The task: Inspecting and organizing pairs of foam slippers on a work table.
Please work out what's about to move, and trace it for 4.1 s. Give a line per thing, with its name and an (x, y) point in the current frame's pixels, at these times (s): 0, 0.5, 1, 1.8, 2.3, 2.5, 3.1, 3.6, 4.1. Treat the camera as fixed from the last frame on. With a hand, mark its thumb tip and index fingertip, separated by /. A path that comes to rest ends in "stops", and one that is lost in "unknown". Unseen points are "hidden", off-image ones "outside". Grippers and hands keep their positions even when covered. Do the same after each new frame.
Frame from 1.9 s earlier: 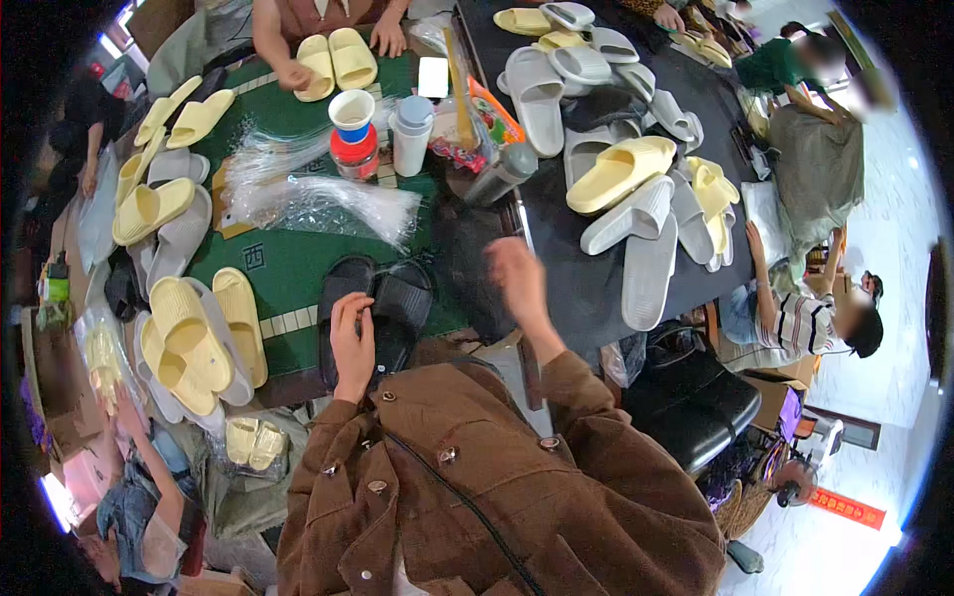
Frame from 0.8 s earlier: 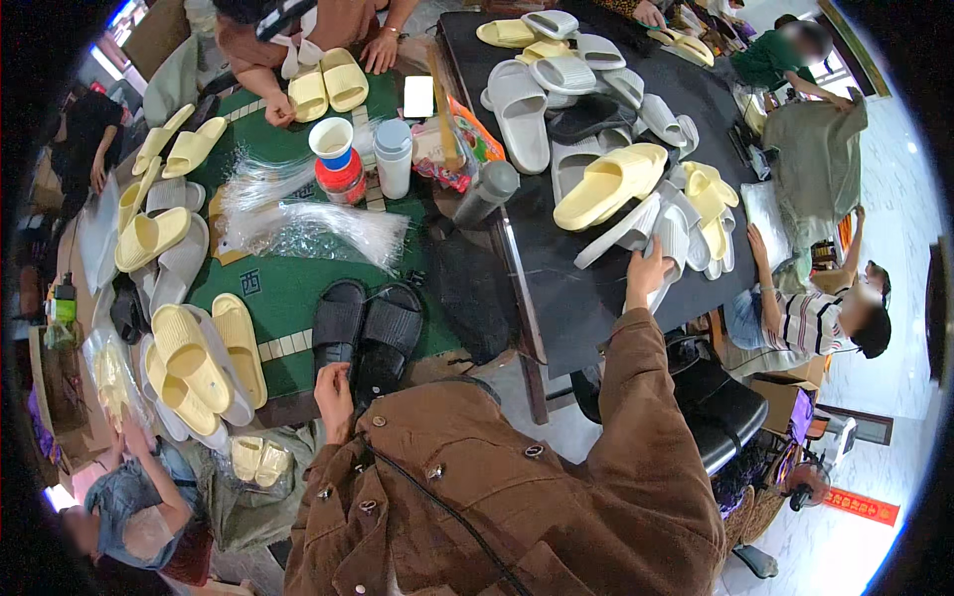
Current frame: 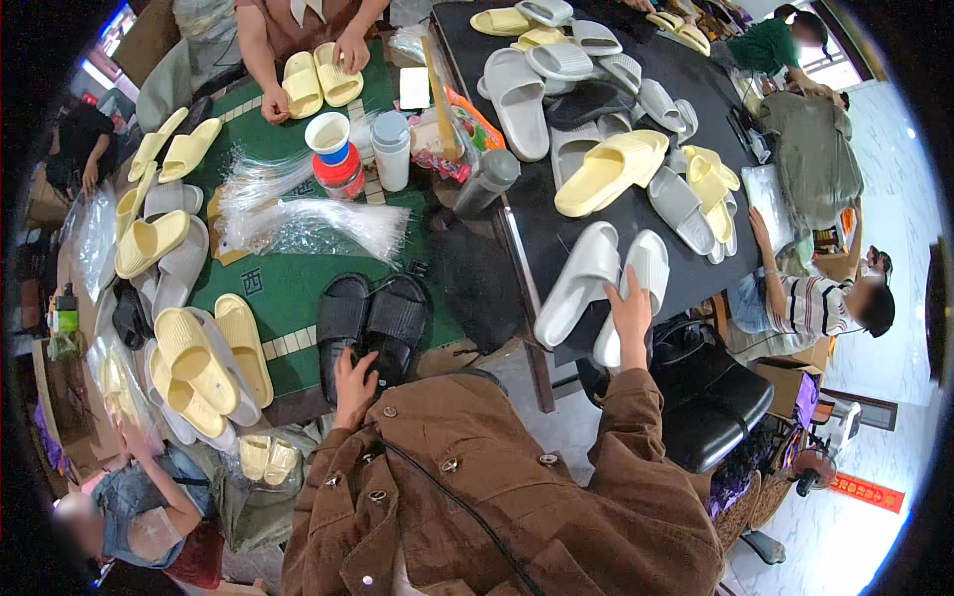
pair of black slippers: (371, 325) (366, 329) (272, 343) (269, 346) stops
light grey slipper: (578, 283) (571, 280) (583, 289) (364, 293) (343, 343) (338, 344) (327, 350) (345, 342) (342, 341)
light grey slipper: (637, 291) (615, 314) (617, 315) (395, 235) (389, 325) (382, 328) (375, 334) (394, 323) (397, 317)
thin clear plastic tie: hidden hidden hidden hidden hidden hidden (405, 332) (402, 377) (389, 357)
left hand: (369, 371)/(369, 354) (382, 358)/(375, 337) (295, 361)/(286, 352) (297, 375)/(277, 363) (353, 368)/(328, 346) (352, 364)/(328, 339) (354, 370)/(356, 364) (373, 389)/(374, 387) (382, 363)/(363, 345)
right hand: (611, 288)/(631, 267) (598, 284)/(618, 277) (614, 283)/(622, 286) (402, 278)/(390, 242) (393, 349)/(379, 320) (410, 338)/(399, 319) (452, 279)/(444, 276) (428, 347)/(422, 341) (399, 351)/(385, 326)

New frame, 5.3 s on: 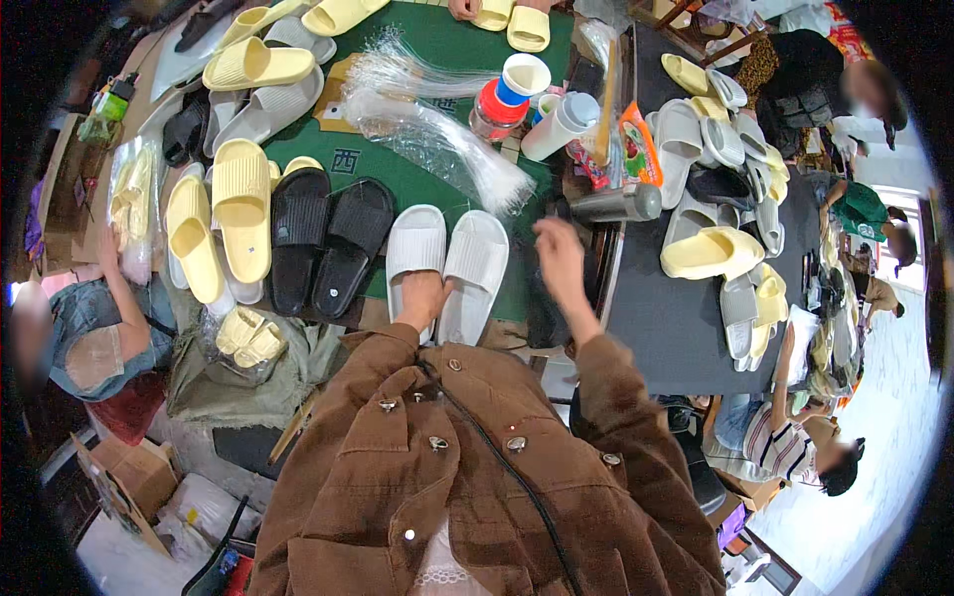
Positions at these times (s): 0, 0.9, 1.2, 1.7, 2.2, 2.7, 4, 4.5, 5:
red snack packet: hidden (457, 198) (226, 325) (212, 323) (529, 199) (605, 144) (587, 164) stops
thin clear plastic tie: hidden hidden hidden hidden hidden hidden (467, 244) (459, 243) (451, 229)
right hand: (543, 237)/(540, 226) (518, 222)/(509, 228) (391, 327)/(356, 333) (385, 333)/(353, 337) (519, 228)/(515, 215) (573, 165)/(589, 149) (473, 237)/(476, 240) (468, 231)/(471, 230) (458, 226)/(455, 223)

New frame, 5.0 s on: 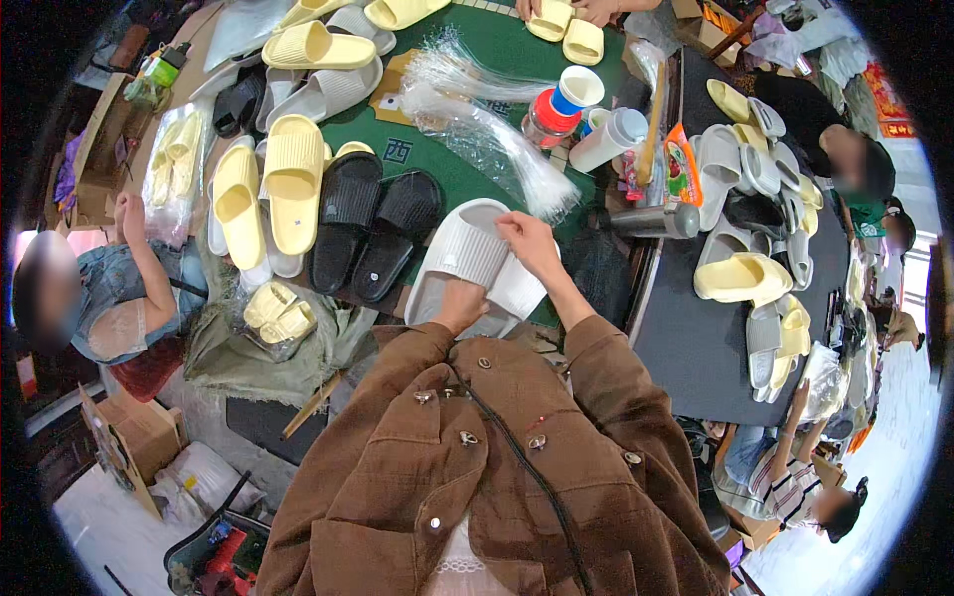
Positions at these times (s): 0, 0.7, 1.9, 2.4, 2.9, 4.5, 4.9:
yellow slipper: (741, 277) (741, 277) (741, 277) (741, 277) (741, 277) (709, 343) (688, 358)
yellow slipper: hidden hidden hidden hidden hidden (754, 346) (737, 356)
thin clear plastic tie: (496, 228) (510, 251) (506, 264) (501, 256) hidden hidden hidden
left hand: (487, 299)/(480, 293) (476, 298)/(475, 272) (499, 270)/(497, 265) (498, 270)/(501, 263) (479, 287)/(487, 274) (464, 304)/(486, 275) (463, 306)/(487, 276)
right hand: (504, 225)/(501, 222) (533, 229)/(528, 233) (517, 267)/(509, 262) (507, 271)/(501, 253) (622, 270)/(604, 260) (689, 378)/(704, 373) (679, 394)/(698, 391)

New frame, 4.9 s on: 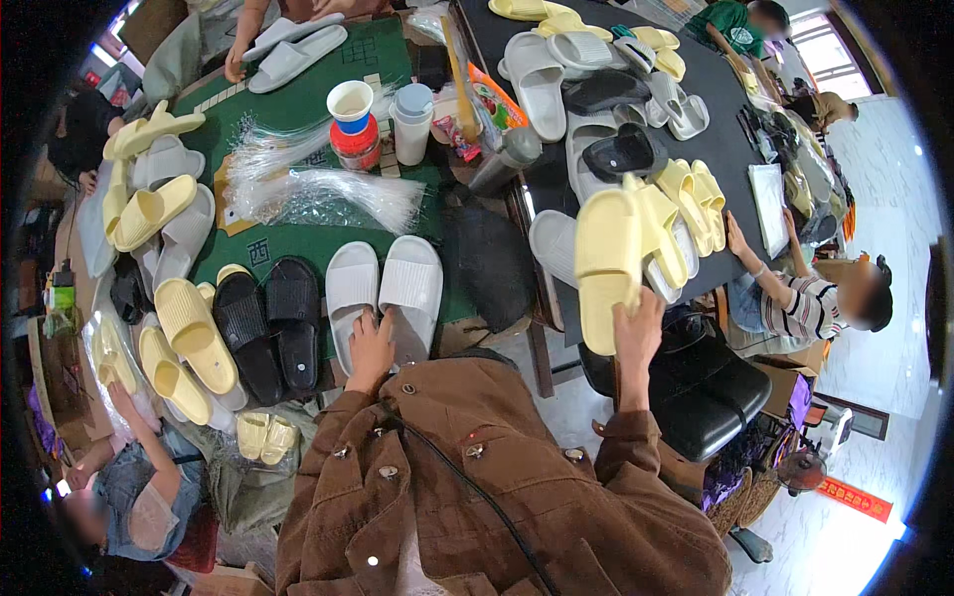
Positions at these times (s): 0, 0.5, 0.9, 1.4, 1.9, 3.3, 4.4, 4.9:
light grey slipper: (352, 299) (354, 301) (356, 306) (355, 307) (319, 318) (227, 343) stops
light grey slipper: (408, 295) (410, 295) (415, 291) (414, 287) (377, 283) (279, 310) (283, 317) (283, 317)
yellow slipper: (608, 268) (551, 263) (577, 249) (577, 244) (577, 246) (360, 291) (354, 308) (355, 306)
yellow slipper: (659, 235) (625, 231) (639, 221) (633, 214) (635, 221) (408, 256) (410, 299) (409, 299)
left hand: (386, 345)/(388, 309) (388, 344)/(388, 311) (392, 334)/(393, 310) (401, 325)/(393, 307) (367, 327)/(359, 318) (288, 356)/(263, 338) (374, 330)/(357, 301) (377, 314)/(364, 286)
right hand: (622, 307)/(641, 291) (586, 278)/(620, 251) (608, 253)/(615, 253) (609, 244)/(619, 242) (605, 247)/(620, 234) (398, 290)/(400, 280) (424, 287)/(410, 264) (427, 282)/(422, 275)

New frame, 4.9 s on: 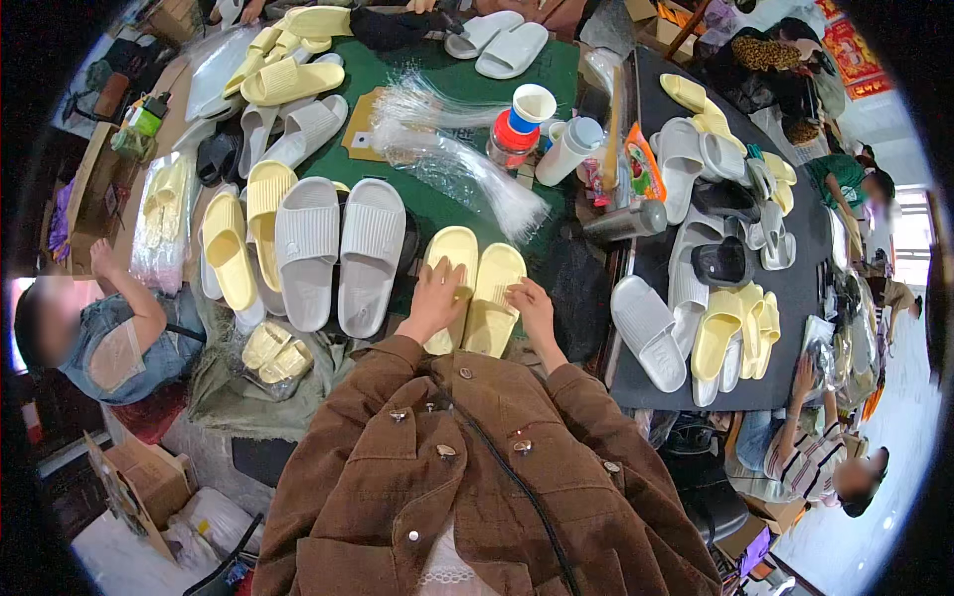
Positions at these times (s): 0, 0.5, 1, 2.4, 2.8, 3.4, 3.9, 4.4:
thin clear plastic tie: hidden (526, 288) (493, 319) (473, 314) (471, 318) (476, 315) (477, 315) (472, 309)
left hand: (458, 297)/(460, 266) (506, 314)/(515, 299) (444, 327)/(447, 321) (469, 324)/(464, 311) (461, 319)/(454, 305) (476, 337)/(471, 310) (481, 321)/(474, 317) (469, 309)/(465, 306)
right hand: (516, 292)/(513, 283) (543, 282)/(532, 276) (554, 307)/(550, 302) (474, 315)/(479, 305) stops

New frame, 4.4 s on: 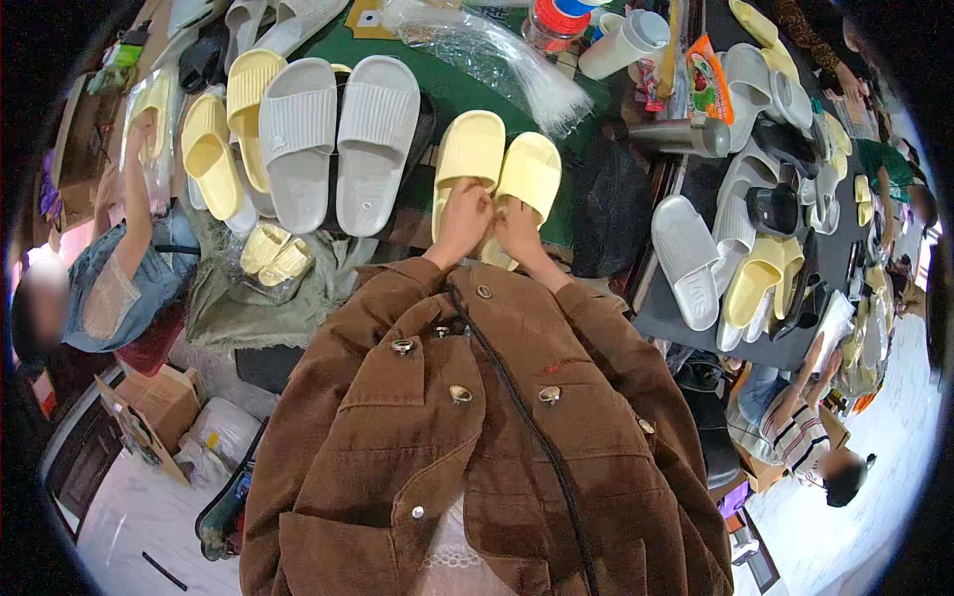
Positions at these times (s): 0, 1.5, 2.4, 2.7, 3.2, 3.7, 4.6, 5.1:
yellow slipper: (467, 167) (467, 160) (474, 170) (470, 174) (477, 176) (478, 179) (482, 182) (487, 187)
yellow slipper: (525, 189) (513, 195) (515, 203) (518, 207) (527, 212) stops
thin clear plastic tie: (493, 206) (519, 164) (500, 127) (492, 140) (499, 141) (497, 144) (512, 154) (514, 160)
left hand: (490, 206)/(485, 202) (477, 209)/(470, 178) (497, 192)/(500, 171) (498, 199)/(500, 181) (497, 208)/(504, 189) (494, 218)/(500, 198) (494, 218)/(502, 200) (498, 222)/(508, 203)
right hand: (497, 218)/(508, 196) (549, 147)/(549, 143) (506, 120)/(504, 117) (498, 136)/(500, 136) (506, 143)/(511, 149) (503, 151)/(510, 157) (514, 158)/(524, 161) (522, 177)/(521, 175)

